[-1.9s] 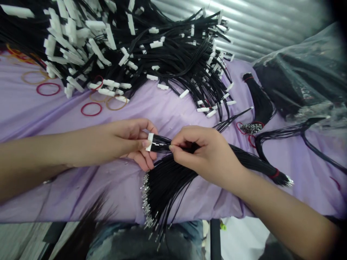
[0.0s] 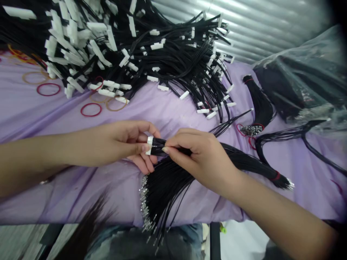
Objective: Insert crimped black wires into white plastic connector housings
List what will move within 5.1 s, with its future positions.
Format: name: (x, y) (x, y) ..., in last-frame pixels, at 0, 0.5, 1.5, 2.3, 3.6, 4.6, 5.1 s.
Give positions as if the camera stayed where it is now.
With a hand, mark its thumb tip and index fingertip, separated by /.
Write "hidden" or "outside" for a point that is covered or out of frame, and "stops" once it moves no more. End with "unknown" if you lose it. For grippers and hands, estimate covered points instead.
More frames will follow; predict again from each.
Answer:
black wire harness with white connector: (156, 147) (156, 152) (160, 146) (163, 145) (158, 146) (159, 147) (161, 146)
left hand: (156, 151)/(162, 144) (157, 158)/(161, 160) (165, 153)/(167, 152) (158, 150)/(167, 149) (159, 153)/(163, 155) (161, 155)/(165, 155) (159, 150)/(162, 152)
right hand: (166, 150)/(165, 155) (164, 150)/(161, 155) (168, 149)/(166, 154) (179, 138)/(174, 142) (168, 148)/(169, 152) (164, 149)/(164, 155) (169, 147)/(168, 149)

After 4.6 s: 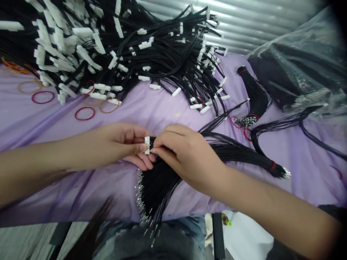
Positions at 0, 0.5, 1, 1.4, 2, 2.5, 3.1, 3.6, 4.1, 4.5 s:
black wire harness with white connector: (151, 144) (154, 143) (151, 145) (152, 131) (151, 135) (149, 137) (150, 139) (151, 140) stops
left hand: (153, 152)/(158, 152) (151, 148)/(154, 150) (150, 149)/(158, 153) (148, 133)/(151, 132) (152, 135)/(150, 135) (152, 136)/(146, 139) (150, 138)/(146, 140) (151, 139)/(148, 141) (149, 140)/(148, 145) (152, 141)/(149, 144)
right hand: (155, 146)/(157, 153) (162, 144)/(161, 146) (159, 143)/(159, 149) (162, 156)/(162, 160) (161, 155)/(162, 159) (162, 145)/(164, 152) (170, 140)/(171, 145) (169, 142)/(167, 145) (167, 141)/(169, 147) (168, 140)/(167, 148)

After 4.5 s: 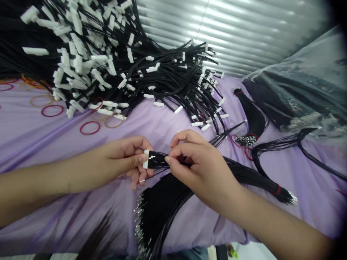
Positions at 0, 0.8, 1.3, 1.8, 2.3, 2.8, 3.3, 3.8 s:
left hand: (156, 160)/(153, 163) (154, 159)/(152, 161) (155, 158)/(153, 161) (157, 159)/(152, 162) (154, 153)/(150, 155) (152, 152)/(147, 155) (153, 157)/(149, 161) (153, 160)/(152, 165)
right hand: (171, 158)/(170, 168) (169, 160)/(165, 166) (168, 160)/(166, 166) (163, 158)/(159, 163) (165, 161)/(161, 155) (172, 157)/(167, 163) (167, 161)/(167, 169) (167, 161)/(167, 169)

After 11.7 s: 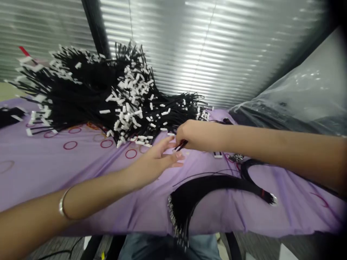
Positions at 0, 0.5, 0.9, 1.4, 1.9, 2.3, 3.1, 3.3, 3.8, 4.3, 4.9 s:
thin black wire harness with white connector: (182, 145) (177, 145) (177, 148) (179, 155) (175, 164) (176, 168) (174, 172) stops
few crimped black wires: hidden hidden hidden (182, 180) (178, 174) (181, 172) (178, 174) stops
left hand: (183, 150)/(180, 136) (165, 153)/(168, 149) (164, 150)/(165, 147) (162, 149)/(164, 146) (172, 169)/(173, 167) (174, 174)/(177, 177) (174, 174)/(177, 179) stops
right hand: (182, 144)/(182, 149) (187, 182)/(186, 184) (184, 184)/(184, 185) (185, 182)/(184, 182) (184, 175)/(185, 179) (188, 172)/(190, 178) (184, 175)/(185, 180) (184, 179)/(185, 183) stops

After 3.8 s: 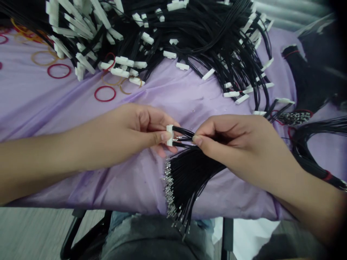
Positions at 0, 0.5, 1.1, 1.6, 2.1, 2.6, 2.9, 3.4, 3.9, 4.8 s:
left hand: (179, 137)/(186, 147) (177, 138)/(185, 149) (179, 136)/(185, 149) (179, 136)/(185, 149) (176, 137)/(184, 146) (178, 137)/(187, 143) (177, 137)/(184, 141) (176, 135)/(183, 139) (174, 138)/(180, 137) (177, 138)/(182, 141)
right hand: (195, 141)/(197, 151) (198, 142)/(198, 153) (197, 141)/(196, 152) (196, 142)/(198, 152) (197, 145)/(196, 154) (197, 143)/(197, 152) (197, 145)/(195, 154) (195, 142)/(194, 152) (191, 143)/(191, 151) (192, 143)/(188, 149)

